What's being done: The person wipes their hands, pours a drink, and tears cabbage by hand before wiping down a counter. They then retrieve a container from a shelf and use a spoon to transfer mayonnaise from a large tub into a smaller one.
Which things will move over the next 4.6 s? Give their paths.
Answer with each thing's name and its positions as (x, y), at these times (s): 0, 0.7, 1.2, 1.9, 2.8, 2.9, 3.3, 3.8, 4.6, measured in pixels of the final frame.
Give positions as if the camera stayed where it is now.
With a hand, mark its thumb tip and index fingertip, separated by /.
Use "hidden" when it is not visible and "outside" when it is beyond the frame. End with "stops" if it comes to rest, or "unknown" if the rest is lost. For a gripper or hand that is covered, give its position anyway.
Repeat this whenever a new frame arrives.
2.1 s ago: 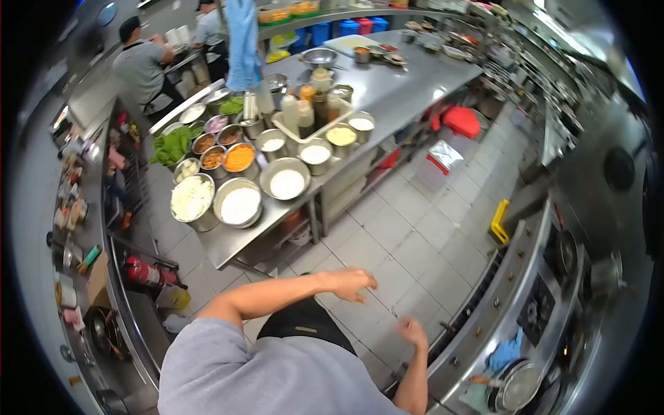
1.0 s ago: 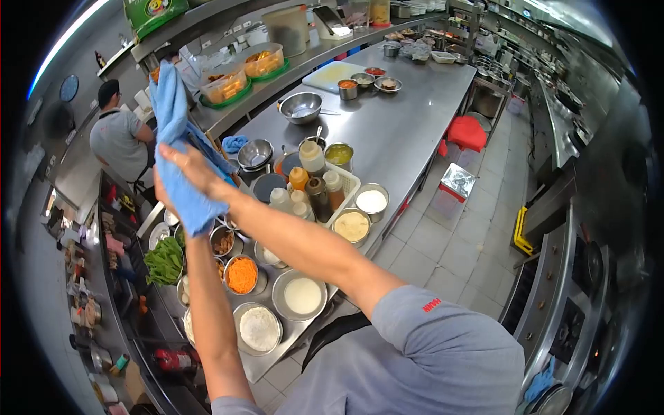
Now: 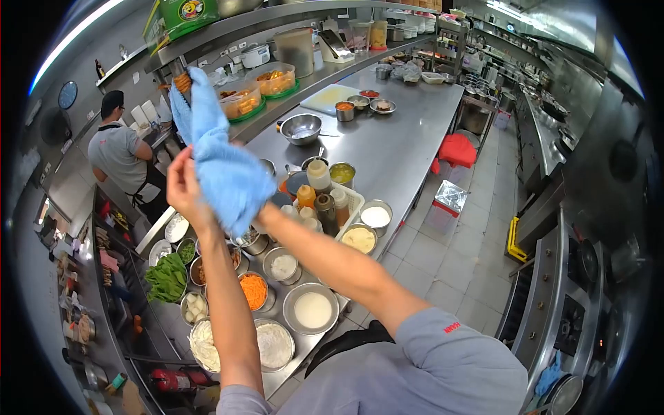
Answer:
blue hanging towel: (216, 154) (195, 144) (217, 155) (216, 149) stops
clear drinking glass: hidden hidden hidden (377, 39) (366, 42) (371, 39) (402, 101) (394, 138) (394, 138)
small white saucer: hidden hidden hidden (392, 21) (385, 17) (384, 16) (360, 46) (333, 59) (325, 67)
left hand: (188, 158)/(187, 149) (187, 193)/(191, 168) (212, 164)/(214, 161) (371, 88)/(371, 80) (369, 21)/(369, 19) (371, 19)/(372, 14) (356, 53)/(356, 50) (340, 68)/(340, 64) (385, 125)/(376, 114)
right hand: (210, 161)/(200, 142) (204, 160)/(205, 168) (278, 174)/(279, 167) (404, 91)/(403, 80) (359, 48)/(359, 37) (367, 47)/(365, 36) (406, 113)/(394, 103) (411, 144)/(398, 138) outside

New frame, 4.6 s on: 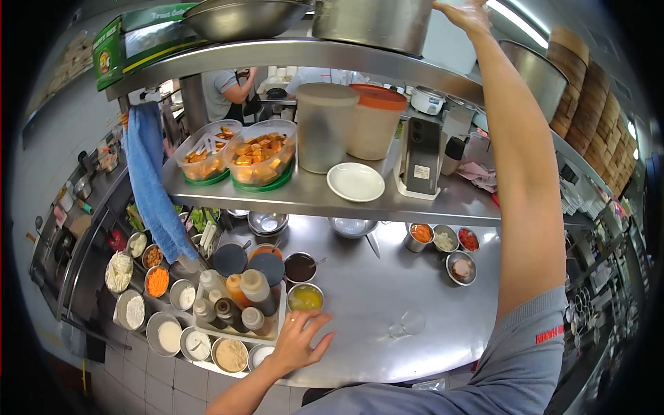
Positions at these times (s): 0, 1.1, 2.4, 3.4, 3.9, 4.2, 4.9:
translucent white plastic water jug: (451, 41) (471, 45) (513, 285) (457, 360) (458, 352) (457, 346) (449, 336)
small white jug cap: hidden hidden (579, 232) hidden hidden hidden (370, 375)
left hand: (331, 335)/(330, 316) (347, 341)/(345, 317) (560, 286)/(543, 287) (480, 350)/(485, 342) (487, 341)/(483, 328) (479, 334)/(475, 325) (382, 372)/(367, 376)
right hand: (431, 6)/outside (470, 1)/outside (502, 340)/(516, 297) (473, 355)/(474, 345) (469, 352)/(469, 342) (467, 346)/(468, 343) (451, 330)/(452, 322)

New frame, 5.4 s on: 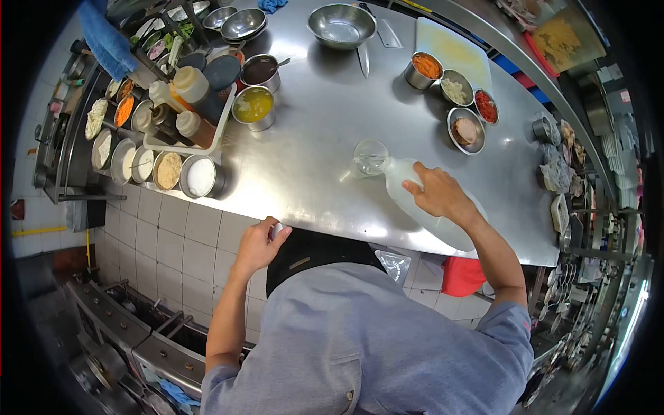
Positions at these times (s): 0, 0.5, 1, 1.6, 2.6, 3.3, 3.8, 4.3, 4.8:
translucent white plastic water jug: (431, 204) (435, 206) (437, 205) (436, 206) (437, 247) hidden hidden hidden hidden
small white jug cap: (276, 229) (275, 226) (285, 213) (320, 183) hidden hidden hidden hidden hidden
left hand: (290, 229)/(277, 229) (289, 227)/(277, 224) (294, 222)/(285, 204) (327, 198)/(322, 171) (430, 230)/(441, 190) unknown
right hand: (408, 183)/(418, 174) (411, 185)/(423, 171) (413, 185)/(426, 176) (412, 185)/(425, 177) (448, 246)/(458, 228) unknown

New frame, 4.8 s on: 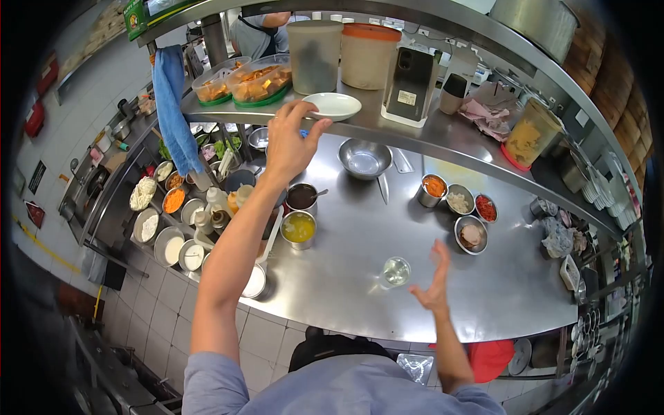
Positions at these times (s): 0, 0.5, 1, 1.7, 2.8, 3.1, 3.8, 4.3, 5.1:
clear drinking glass: (394, 273) (394, 269) (398, 275) (493, 351) (548, 354) (549, 355) (550, 355) (554, 355) (569, 351)
small white saucer: (331, 106) (304, 261) (312, 306) (343, 309) (361, 315) (359, 315) (349, 312) stops
left hand: (328, 124)/(315, 112) (296, 287)/(288, 273) (308, 327)/(300, 317) (330, 329)/(327, 318) (349, 334)/(345, 321) (346, 333)/(343, 321) (339, 331)/(334, 319) stops
right hand: (406, 287)/(439, 245) (380, 282)/(402, 262) (387, 302)/(404, 252) (479, 369)/(507, 308) (523, 384)/(576, 332) (521, 392)/(581, 332) (502, 396)/(591, 340) (497, 395)/(600, 347) (525, 389)/(601, 360)

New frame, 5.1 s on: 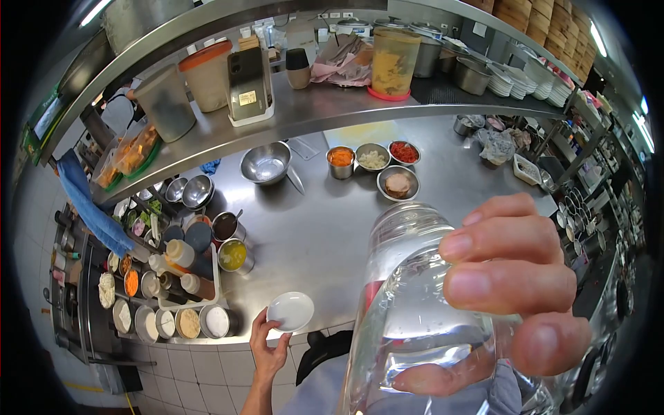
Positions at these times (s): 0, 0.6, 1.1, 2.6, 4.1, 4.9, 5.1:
clear drinking glass: (431, 316) (425, 292) (309, 87) hidden hidden hidden hidden
small white saucer: (289, 311) (262, 283) (256, 29) hidden hidden hidden hidden
left hand: (290, 333)/(279, 325) (258, 310)/(245, 297) (240, 64)/(229, 53) (284, 327)/(272, 318) outside outside outside
right hand: (376, 378)/(495, 349) (396, 356)/(447, 212) (294, 98)/(318, 52) (291, 78)/(318, 63) (200, 370)/(203, 371) (185, 414)/outside outside

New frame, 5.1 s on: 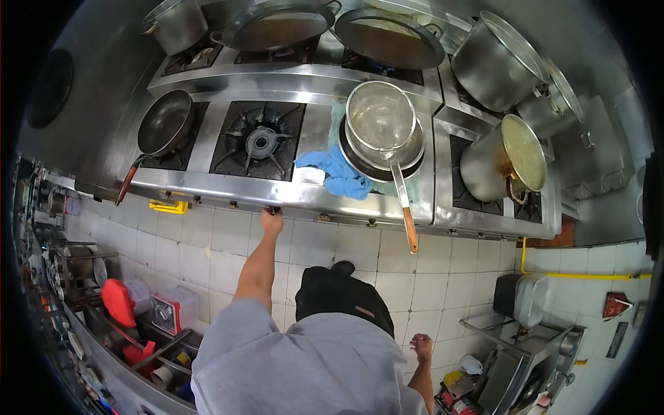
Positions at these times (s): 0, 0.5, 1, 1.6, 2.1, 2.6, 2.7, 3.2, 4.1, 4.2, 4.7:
stove burner knob: (273, 211) (276, 210) (284, 211) (300, 221) hidden hidden hidden hidden hidden hidden hidden
left hand: (281, 210)/(271, 208) (280, 211)/(271, 208) (280, 212)/(269, 210) (386, 296)/(378, 290) (455, 336)/(445, 320) (482, 332)/(478, 328) (492, 337)/(488, 333) (484, 387)/(484, 385) outside outside outside
right hand: (417, 339)/(414, 335) (400, 325)/(400, 324) (402, 334)/(401, 334) (415, 343)/(407, 344) (416, 369)/(405, 366) (432, 378)/(428, 375) (442, 380)/(438, 378) (465, 397)/(453, 397) outside outside outside

